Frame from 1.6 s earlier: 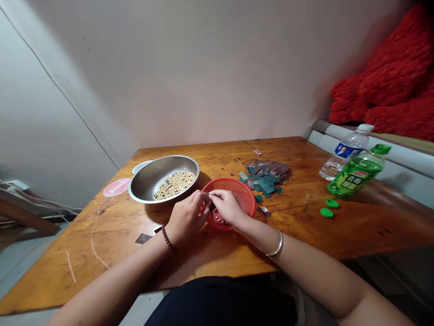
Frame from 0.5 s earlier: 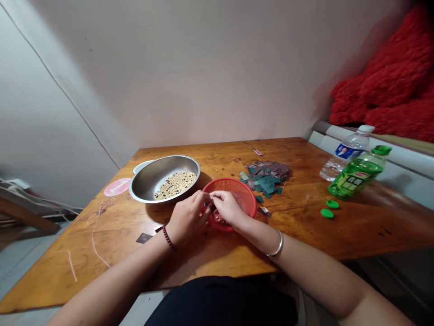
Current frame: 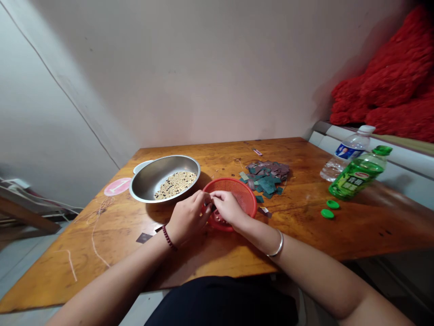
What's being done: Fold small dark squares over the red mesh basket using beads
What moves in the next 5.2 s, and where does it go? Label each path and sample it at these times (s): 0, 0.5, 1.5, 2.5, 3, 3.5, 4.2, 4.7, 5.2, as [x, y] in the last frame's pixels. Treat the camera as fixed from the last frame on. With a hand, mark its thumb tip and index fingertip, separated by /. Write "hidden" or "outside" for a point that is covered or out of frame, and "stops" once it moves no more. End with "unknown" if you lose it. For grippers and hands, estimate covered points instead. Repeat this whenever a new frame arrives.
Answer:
left hand: [208, 206]/[209, 203] [209, 206]/[209, 203] [209, 207]/[208, 203] [209, 207]/[209, 203] [209, 205]/[210, 203] [211, 206]/[218, 193] [211, 205]/[213, 195] [208, 201]/[205, 198] [208, 202]/[204, 197]

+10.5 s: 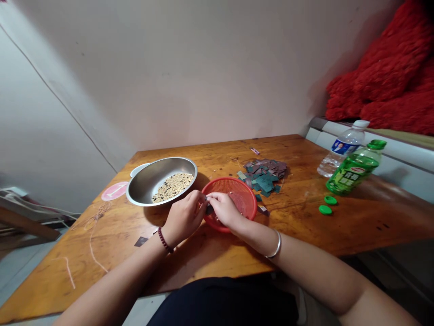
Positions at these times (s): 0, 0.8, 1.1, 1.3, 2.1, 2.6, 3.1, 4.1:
small dark square: [207, 202] [207, 203] [207, 204] [208, 202] [223, 181] [223, 181] [236, 168] [228, 186]
left hand: [207, 204]/[203, 205] [202, 203]/[204, 203] [202, 202]/[203, 203] [203, 201]/[201, 200] [181, 192]/[176, 205] [181, 188]/[175, 203] [189, 193]/[181, 202] [193, 195]/[181, 201]
right hand: [207, 198]/[202, 205] [207, 198]/[201, 202] [207, 197]/[202, 201] [207, 197]/[201, 199] [224, 181]/[220, 178] [227, 180]/[221, 177] [239, 166]/[235, 165] [231, 188]/[227, 183]

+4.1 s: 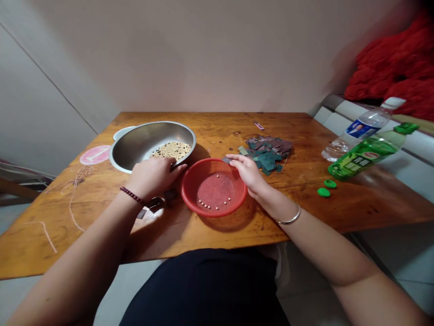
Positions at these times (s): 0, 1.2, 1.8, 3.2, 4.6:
small dark square: [227, 160] [232, 159] [232, 160] [218, 176] [212, 182]
left hand: [187, 167]/[172, 172] [184, 168]/[172, 170] [174, 165]/[166, 171] [208, 182]/[213, 178] [207, 182]/[210, 179]
right hand: [230, 162]/[226, 157] [237, 160]/[231, 156] [236, 160]/[230, 156] [219, 178]/[216, 178] [218, 184]/[216, 187]

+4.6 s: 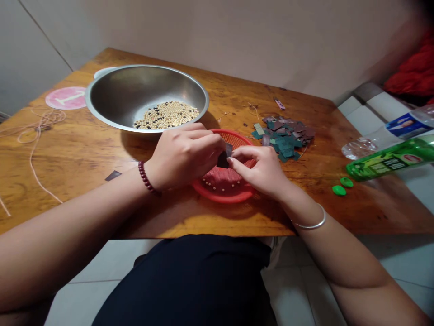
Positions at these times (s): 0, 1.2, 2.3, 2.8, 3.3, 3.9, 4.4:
left hand: [220, 155]/[222, 152] [221, 153]/[223, 145] [221, 157]/[224, 141] [220, 156]/[221, 143] [218, 154]/[218, 154] stops

